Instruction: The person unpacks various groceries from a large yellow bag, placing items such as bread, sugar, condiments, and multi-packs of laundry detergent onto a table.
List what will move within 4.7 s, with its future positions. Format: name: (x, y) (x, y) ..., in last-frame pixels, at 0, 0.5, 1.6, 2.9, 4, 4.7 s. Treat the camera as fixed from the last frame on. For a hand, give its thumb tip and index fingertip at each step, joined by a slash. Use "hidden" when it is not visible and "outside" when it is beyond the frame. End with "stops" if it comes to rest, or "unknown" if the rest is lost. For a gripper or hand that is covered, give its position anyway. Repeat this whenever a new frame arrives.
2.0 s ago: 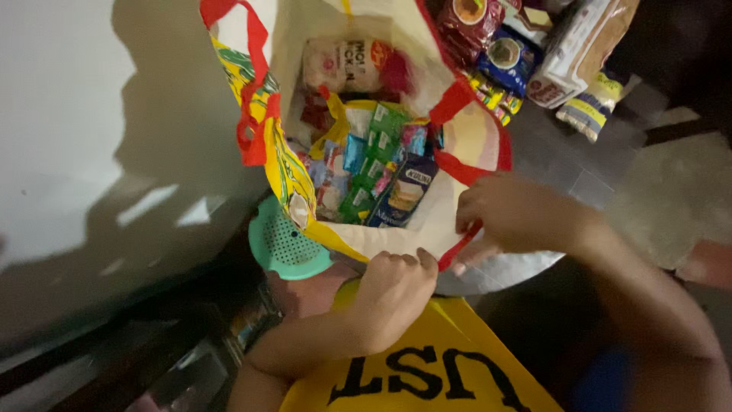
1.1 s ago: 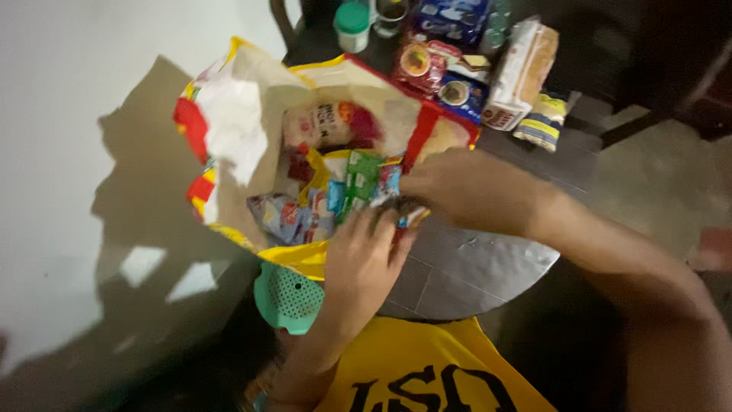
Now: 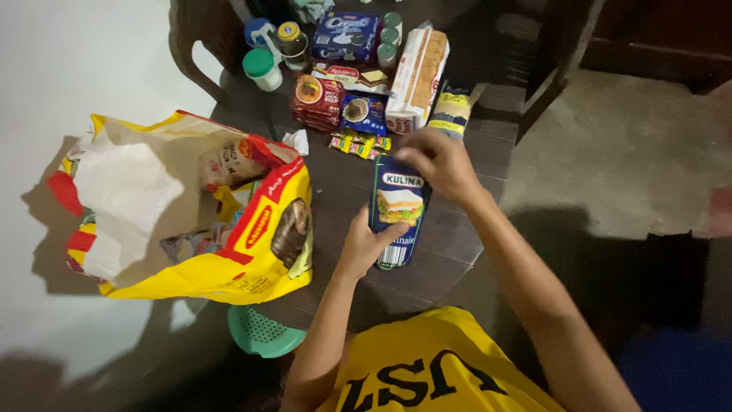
blue Kulina mayonnaise pouch: (398, 212) (408, 189) (399, 102) (409, 132) (422, 208) (416, 172)
left hand: (405, 225)/(397, 206) (416, 200)/(410, 181) (425, 185)/(376, 117) (387, 186)/(373, 154) (419, 222)/(409, 198) (399, 162)/(443, 156)
right hand: (399, 159)/(402, 149) (430, 168)/(427, 171) (443, 166)/(453, 156) (432, 155)/(429, 135) (461, 195)/(452, 192) (441, 114)/(429, 123)

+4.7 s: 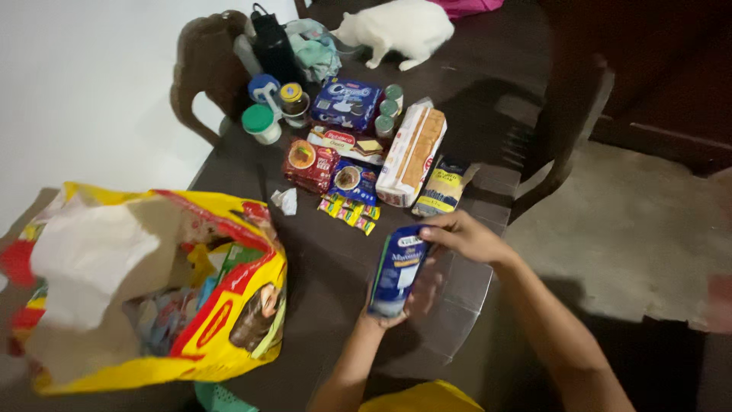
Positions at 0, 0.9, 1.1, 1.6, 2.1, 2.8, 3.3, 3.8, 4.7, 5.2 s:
large yellow Maggi shopping bag: (149, 288) (149, 288) (149, 288) (149, 288) (149, 288) (213, 268) (196, 293) (191, 292) (106, 354) (41, 392)
blue Kulina mayonnaise pouch: (398, 272) (435, 77) (428, 81) (420, 84) stops
strip of blue and pink Downy sachets: hidden hidden hidden hidden hidden (244, 330) (244, 330) (244, 330) (278, 311) (155, 342)
left hand: (380, 267)/(426, 266) (379, 224)/(390, 223) (378, 220)/(390, 221) (377, 218)/(384, 211) (343, 249)/(339, 237) outside outside outside outside outside/(132, 411)
right hand: (423, 233)/(411, 237) (441, 54)/(441, 55) (432, 57)/(434, 63) (429, 72)/(433, 57) (377, 250)/(377, 243) (210, 400)/(185, 391) outside outside/(204, 392) (257, 270)/(266, 256) (123, 324)/(114, 298)

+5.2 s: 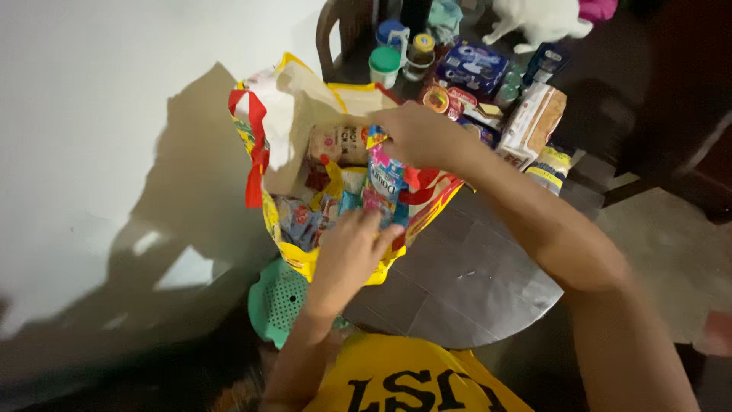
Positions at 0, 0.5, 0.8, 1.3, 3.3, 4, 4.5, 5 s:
large yellow Maggi shopping bag: (337, 177) (388, 160) stops
strip of blue and pink Downy sachets: (384, 183) (412, 108) (420, 68) (404, 47) (601, 108) (641, 126) (527, 205) (459, 231)
left hand: (397, 232)/(378, 226) (413, 153)/(376, 77) (418, 87)/(404, 43) outside (526, 16)/(522, 13) (612, 105)/(610, 94) (567, 199)/(566, 189) (509, 243)/(516, 230)
right hand: (386, 151)/(376, 129) (423, 60)/(401, 19) outside outside unknown

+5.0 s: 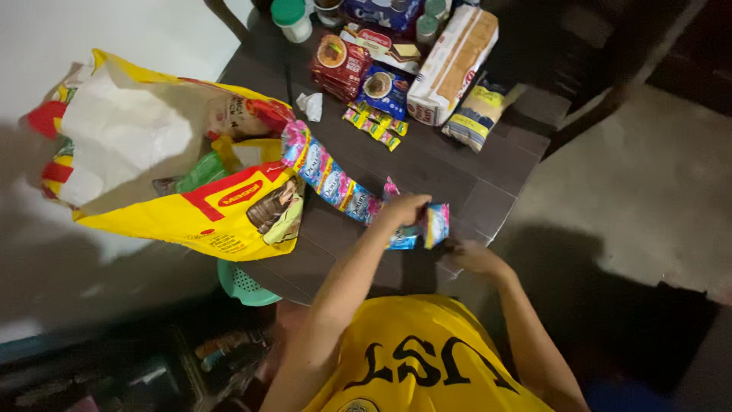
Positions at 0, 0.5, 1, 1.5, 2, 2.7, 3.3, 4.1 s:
strip of blue and pink Downy sachets: (366, 206) (370, 215) (337, 192) (408, 191) (422, 214) (388, 193) (381, 201) (397, 195)
left hand: (423, 213)/(432, 196) (318, 202)/(305, 196) (296, 180)/(303, 166) (424, 224)/(419, 209) (418, 242)/(411, 238) (373, 199)/(363, 190) (338, 171)/(360, 166) (370, 176)/(378, 150)
right hand: (445, 261)/(446, 242) (362, 171)/(362, 146) (340, 187)/(342, 175) (435, 205)/(430, 172) (441, 192)/(421, 177) (385, 152)/(398, 135) (385, 190)/(375, 178) (379, 187)/(408, 156)

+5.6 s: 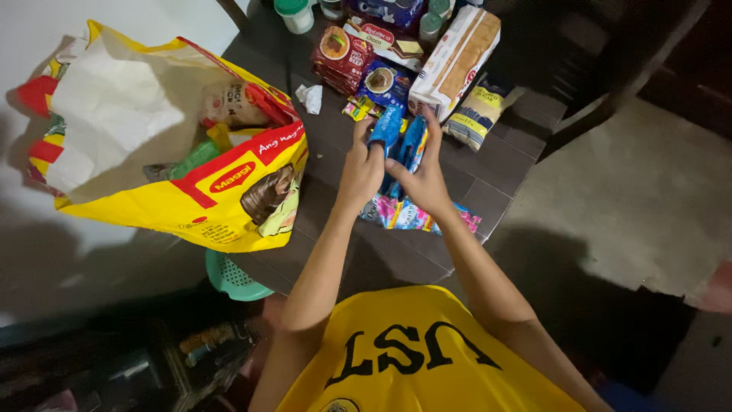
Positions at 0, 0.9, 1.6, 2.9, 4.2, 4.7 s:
strip of blue and pink Downy sachets: (403, 166) (428, 175) (461, 179) (449, 191) (452, 191) (460, 184)
left hand: (376, 139)/(373, 118) (415, 145)/(410, 132) (406, 201)/(410, 184) (429, 169)/(442, 145) (420, 166)/(429, 146) (447, 167)/(443, 163)
right hand: (388, 165)/(423, 109) (424, 178)/(443, 143) (474, 173)/(476, 167) (464, 184)/(465, 166) (463, 197)/(460, 177) (473, 184)/(460, 170)

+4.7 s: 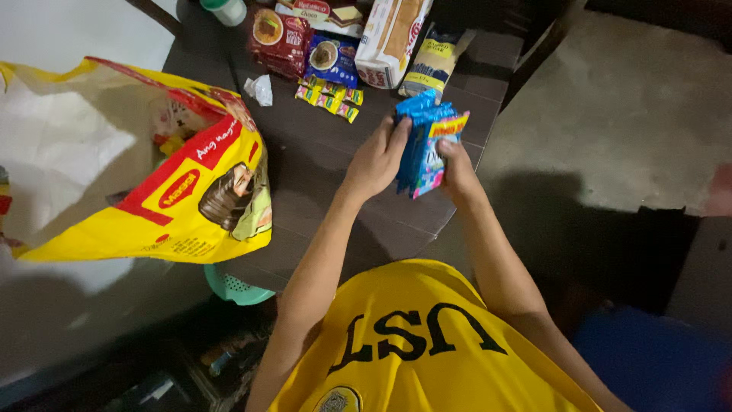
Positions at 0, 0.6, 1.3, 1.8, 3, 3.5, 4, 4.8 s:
strip of blue and pink Downy sachets: (428, 144) (448, 132) (438, 161) (440, 164) (422, 174) (444, 139) outside outside
left hand: (405, 131)/(403, 125) (376, 169)/(376, 156) (388, 142)/(384, 148) (402, 175)/(403, 157) (412, 181)/(391, 139) (400, 160)/(379, 125) (409, 123)/(401, 90) outside
right hand: (442, 141)/(430, 127) (494, 115)/(454, 110) (496, 156)/(455, 143) (482, 154)/(449, 147) (461, 157)/(413, 162) (481, 121)/(452, 122) outside outside

